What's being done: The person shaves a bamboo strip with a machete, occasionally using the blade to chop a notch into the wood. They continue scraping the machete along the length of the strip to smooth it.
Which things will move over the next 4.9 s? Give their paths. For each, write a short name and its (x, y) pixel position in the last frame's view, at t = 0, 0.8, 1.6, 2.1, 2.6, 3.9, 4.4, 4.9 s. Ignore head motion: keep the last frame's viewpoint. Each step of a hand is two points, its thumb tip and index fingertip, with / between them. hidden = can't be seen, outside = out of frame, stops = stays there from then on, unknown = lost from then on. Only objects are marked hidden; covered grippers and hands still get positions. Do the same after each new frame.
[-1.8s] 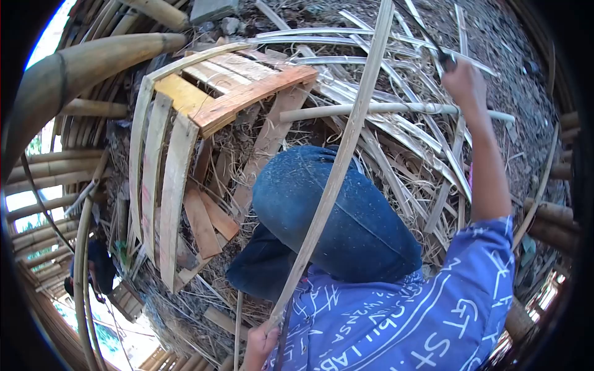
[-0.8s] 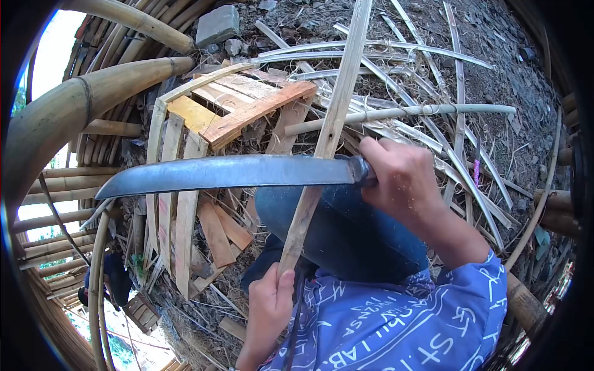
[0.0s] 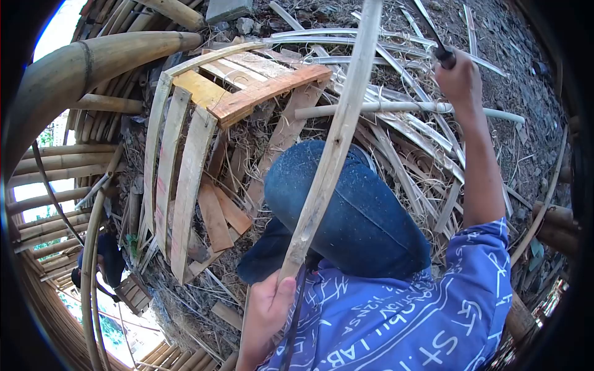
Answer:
machete: (425, 19) (259, 204) (265, 199) (298, 25) (268, 65) (373, 61) (391, 50) (389, 49)
long flat bamboo strip: (336, 148) (331, 139) (331, 150) (322, 159) (333, 147) (346, 204) stops
left hand: (289, 273)/(292, 286) (299, 259)/(290, 267) (288, 264)/(281, 253) (292, 275)/(287, 260) (286, 262)/(288, 257) (330, 246)/(306, 251) stops
right hand: (442, 58)/(443, 54) (376, 177)/(382, 162) (379, 158)/(386, 152) (410, 60)/(415, 58) (398, 150)/(402, 146) (412, 182)/(417, 174) (413, 164)/(421, 157) (413, 158)/(419, 148)

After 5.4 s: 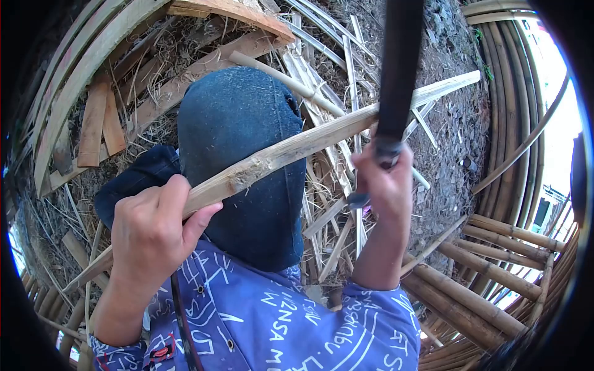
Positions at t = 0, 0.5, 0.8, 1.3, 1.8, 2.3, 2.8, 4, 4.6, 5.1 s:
machete: (400, 65) (386, 76) (403, 72) (404, 77) (392, 80) (386, 87) (378, 94) (401, 95) (372, 101) (388, 100)
long flat bamboo strip: (265, 162) (264, 159) (259, 161) (258, 159) (257, 160) (256, 158) (255, 156) (272, 137) (272, 136) (272, 132)
left hand: (216, 201)/(180, 201) (216, 198)/(178, 197) (219, 201)/(181, 200) (219, 201)/(181, 202) (216, 200)/(175, 200) (213, 199)/(170, 199) (216, 198)/(174, 198) (239, 180)/(191, 181) (237, 174)/(187, 176) (237, 162)/(185, 169)
right hand: (355, 153)/(363, 136) (346, 164)/(354, 151) (353, 153)/(364, 149) (353, 157)/(362, 151) (353, 157)/(363, 146) (344, 169)/(355, 144) (342, 176)/(352, 168) (344, 171)/(351, 150) (333, 174)/(340, 149) (348, 168)/(356, 135)

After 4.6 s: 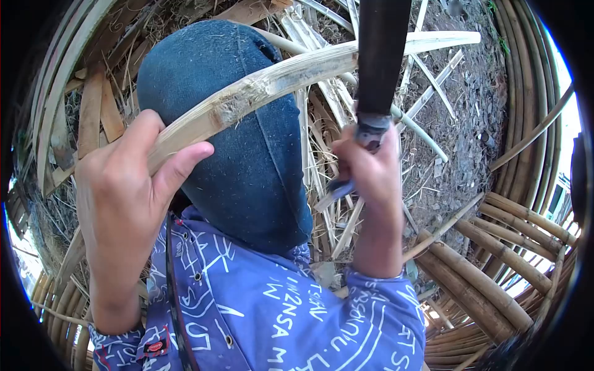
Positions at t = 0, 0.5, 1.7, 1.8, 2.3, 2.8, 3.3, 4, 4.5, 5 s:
machete: (381, 51) (400, 49) (364, 50) (391, 38) (487, 53) hidden hidden (502, 50) (506, 76) (502, 84)
long flat bamboo strip: (251, 93) (249, 86) (226, 82) (236, 78) (175, 96) hidden (92, 61) (84, 63) (94, 52) (100, 33)
left hand: (208, 142)/(153, 151) (204, 128)/(148, 143) (166, 116)/(151, 128) (171, 119)/(152, 135) (133, 154)/(100, 160) unknown
right hand: (338, 139)/(346, 110) (356, 131)/(364, 93) (325, 147)/(337, 127) (342, 138)/(353, 117) (353, 142)/(378, 127) unknown

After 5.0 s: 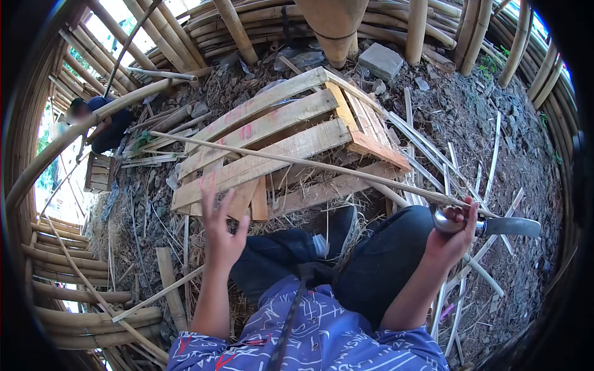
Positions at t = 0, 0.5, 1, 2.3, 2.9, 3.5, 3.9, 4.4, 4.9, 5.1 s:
machete: (498, 225) (496, 229) (496, 222) (483, 214) (537, 223) (472, 195) (469, 193) (471, 192) (476, 195) (481, 198)
long flat bamboo strip: (329, 167) (328, 166) (332, 182) (398, 212) (405, 202) (401, 229) (403, 226) (405, 225) stops
left hand: (246, 216)/(232, 190) (278, 261)/(261, 242) (280, 268)/(274, 251) (294, 234)/(261, 224) (336, 227)/(303, 221) (356, 245)/(327, 233) (354, 245)/(326, 233) (355, 245)/(326, 236) (359, 241)/(334, 232) (362, 238)/(340, 229)
right hand: (477, 203)/(468, 196) (477, 207)/(472, 191) (477, 209)/(474, 192) (471, 211)/(472, 191) (465, 247)/(481, 238) (439, 261)/(445, 260) (436, 259)/(443, 249) (439, 259)/(444, 247) (442, 255)/(446, 244) (444, 261)/(448, 249)

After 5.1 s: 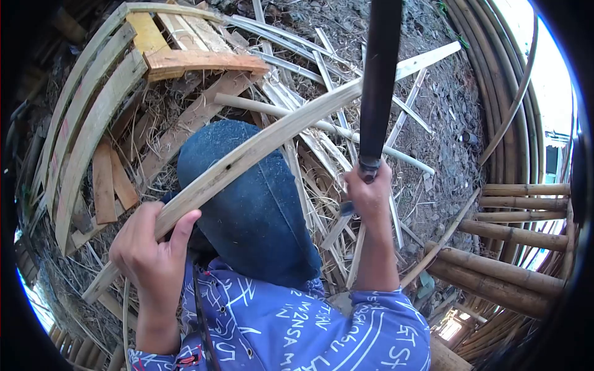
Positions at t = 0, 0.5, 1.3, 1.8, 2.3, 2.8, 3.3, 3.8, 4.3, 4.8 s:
machete: (379, 79) (336, 92) (421, 114) (422, 125) (458, 154) (432, 131) (429, 113) (322, 77) (297, 74) (356, 64)
long flat bamboo strip: (255, 148) (258, 142) (313, 164) (342, 171) (370, 189) (336, 172) (323, 177) (317, 175) (319, 169) (324, 166)
left hand: (194, 209)/(159, 212) (197, 206)/(159, 205) (245, 230)/(198, 234) (273, 232)/(230, 240) (310, 232)/(271, 231) (272, 220)/(231, 229) (257, 226)/(220, 230) (256, 233)/(223, 240) (257, 235)/(231, 245) (255, 240)/(226, 254)
right hand: (349, 174)/(350, 156) (340, 178)/(338, 161) (400, 159)/(410, 162) (413, 185)/(421, 182) (434, 200)/(440, 199) (407, 191)/(414, 187) (401, 184)/(410, 180) (345, 191)/(352, 187) (357, 169)/(364, 168) (379, 143)/(383, 144)

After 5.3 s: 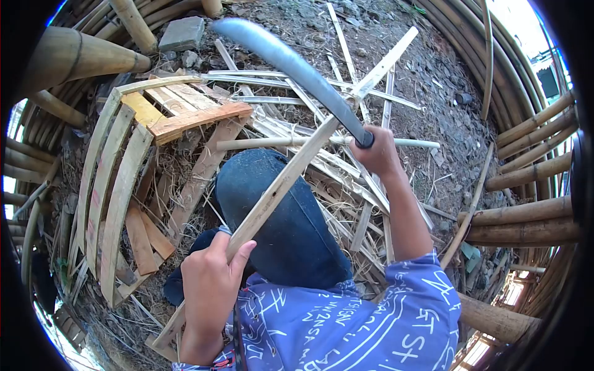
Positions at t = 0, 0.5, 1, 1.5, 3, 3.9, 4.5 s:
machete: (306, 79) (253, 139) (334, 78) (237, 142) (251, 117) (306, 96) (392, 139)
long flat bamboo strip: (292, 172) (285, 176) (289, 174) (292, 183) (281, 185) (284, 182) (289, 175)
left hand: (248, 238)/(226, 252) (252, 236)/(231, 252) (251, 230)/(235, 244) (254, 234)/(244, 242) (243, 244)/(234, 250) (243, 242)/(231, 251) (228, 244)/(214, 256)
right hand: (351, 140)/(359, 139) (334, 172)/(339, 166) (345, 154)/(351, 159) (326, 186)/(333, 182) (327, 171)/(334, 169) (353, 144)/(358, 144) (375, 161)/(380, 170)

